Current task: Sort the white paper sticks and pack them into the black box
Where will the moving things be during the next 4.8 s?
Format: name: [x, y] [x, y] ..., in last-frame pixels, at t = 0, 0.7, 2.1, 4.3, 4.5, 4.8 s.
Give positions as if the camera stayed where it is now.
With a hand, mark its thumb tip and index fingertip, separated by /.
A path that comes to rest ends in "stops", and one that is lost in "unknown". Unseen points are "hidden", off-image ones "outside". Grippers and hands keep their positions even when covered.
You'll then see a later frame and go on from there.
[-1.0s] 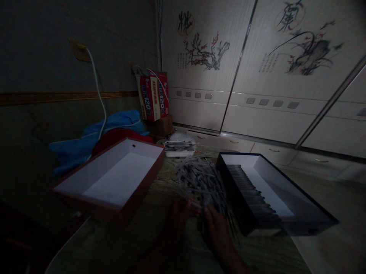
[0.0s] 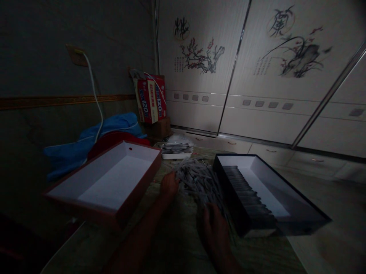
thin paper-wrapped stick: [205, 202] [195, 205] [189, 210] [252, 180] [248, 185] [241, 183]
left hand: [179, 180]/[179, 177] [180, 196]/[180, 191] [179, 197]/[180, 195] [164, 189]/[169, 190] stops
right hand: [206, 209]/[204, 207] [200, 214]/[197, 212] [195, 220]/[193, 218] [258, 183]/[254, 181] [259, 184]/[256, 186] [248, 185]/[244, 186]

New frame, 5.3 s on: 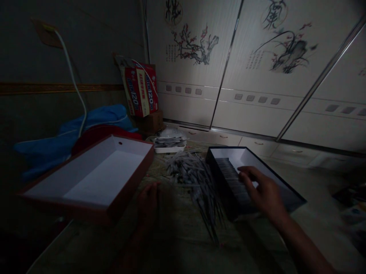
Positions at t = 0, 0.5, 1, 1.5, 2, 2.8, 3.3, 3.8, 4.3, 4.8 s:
thin paper-wrapped stick: hidden hidden hidden [201, 204] [195, 206] [213, 202] [208, 207] [202, 212] [193, 210] [197, 203]
left hand: [157, 184]/[160, 184] [166, 196]/[165, 189] [174, 199]/[177, 194] [177, 207]/[181, 202] [182, 205]/[187, 199] [182, 205]/[186, 204] [175, 189]/[175, 188] [179, 194]/[177, 193] [171, 192]/[170, 189] [168, 189]/[166, 188]
right hand: [242, 175]/[238, 171] [205, 216]/[203, 216] [205, 216]/[204, 219] [202, 207]/[203, 214] [197, 210]/[197, 210] [211, 204]/[212, 207] [213, 209]/[213, 208] [210, 217]/[209, 215] [195, 220]/[191, 218] [203, 214]/[199, 211]

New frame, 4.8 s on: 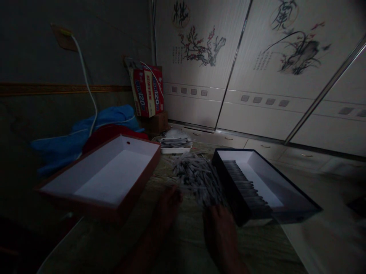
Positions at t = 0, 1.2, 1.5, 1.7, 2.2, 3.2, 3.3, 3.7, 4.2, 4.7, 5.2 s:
thin paper-wrapped stick: [205, 205] [198, 197] [195, 199] stops
left hand: [176, 190]/[174, 189] [183, 192]/[181, 192] [186, 194]/[184, 194] [187, 194]/[185, 194] stops
right hand: [210, 217]/[207, 214] [208, 202]/[206, 199] [203, 205]/[204, 202] [205, 205]/[205, 203] [205, 204]/[204, 212] [207, 205]/[201, 213] [206, 206]/[202, 211] [205, 207]/[201, 211] [205, 208]/[201, 210] [204, 208]/[200, 211] [206, 207]/[202, 213]

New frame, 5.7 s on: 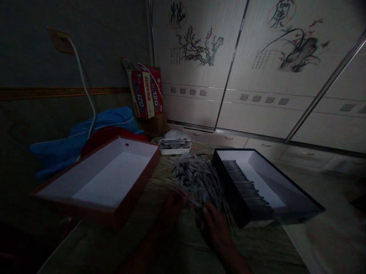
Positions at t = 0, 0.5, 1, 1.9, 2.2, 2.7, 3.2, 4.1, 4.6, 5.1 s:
thin paper-wrapped stick: [193, 202] [194, 204] [193, 202] [205, 200] [206, 200] [206, 202] [200, 198] [192, 204] [192, 207] [196, 202]
left hand: [187, 197]/[185, 196] [189, 199]/[187, 198] [189, 198]/[187, 197] [186, 212]/[190, 206] [197, 209]/[203, 205] [197, 210]/[202, 206] [186, 191]/[187, 188] [186, 191]/[189, 195] [187, 191]/[189, 196] [181, 188]/[185, 184]
right hand: [204, 209]/[201, 215] [206, 205]/[205, 223] [204, 209]/[203, 220] [223, 199]/[219, 196] [222, 200]/[219, 198] [221, 201]/[218, 199] [212, 207]/[209, 202] [199, 215]/[199, 220] unknown

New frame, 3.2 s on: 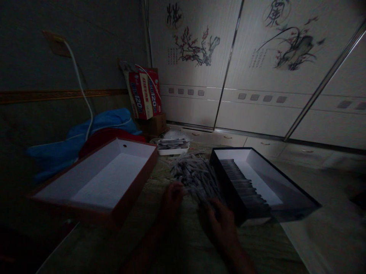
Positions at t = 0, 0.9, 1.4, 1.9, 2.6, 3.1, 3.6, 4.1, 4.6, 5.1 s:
thin paper-wrapped stick: [197, 197] [189, 203] [189, 206] [193, 201] [242, 175] [239, 173] hidden hidden hidden hidden
thin paper-wrapped stick: hidden hidden hidden hidden hidden hidden hidden [216, 210] [206, 211] [207, 206]
left hand: [184, 190]/[184, 188] [183, 191]/[187, 194] [184, 191]/[186, 196] [178, 188]/[183, 184] [174, 185]/[177, 188] unknown
right hand: [209, 206]/[206, 202] [196, 215]/[196, 219] unknown

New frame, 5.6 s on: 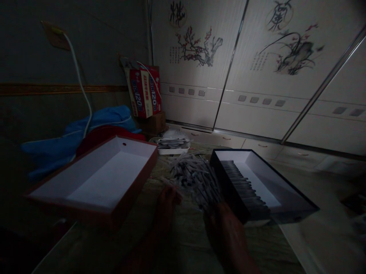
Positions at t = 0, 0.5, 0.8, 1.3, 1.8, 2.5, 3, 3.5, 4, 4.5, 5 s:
thin paper-wrapped stick: [206, 204] [200, 200] [200, 201] [199, 200] [198, 199] [193, 198] [192, 195] [192, 196] stops
left hand: [177, 188]/[177, 191] [174, 187]/[173, 188] [175, 187]/[173, 189] [175, 187]/[174, 189] [177, 188]/[176, 190] [172, 189]/[171, 188] [178, 189]/[177, 189] [179, 190]/[178, 190] [184, 193]/[183, 193] [185, 193]/[183, 193] [187, 195]/[187, 196]
right hand: [214, 212]/[214, 215] [215, 211]/[215, 213] [215, 213]/[215, 214] [215, 212]/[215, 214] [216, 210]/[216, 212] [206, 207]/[204, 208] [202, 202]/[203, 207] [204, 200]/[203, 201] [202, 203]/[202, 202] [201, 205]/[201, 202] [203, 203]/[200, 207]

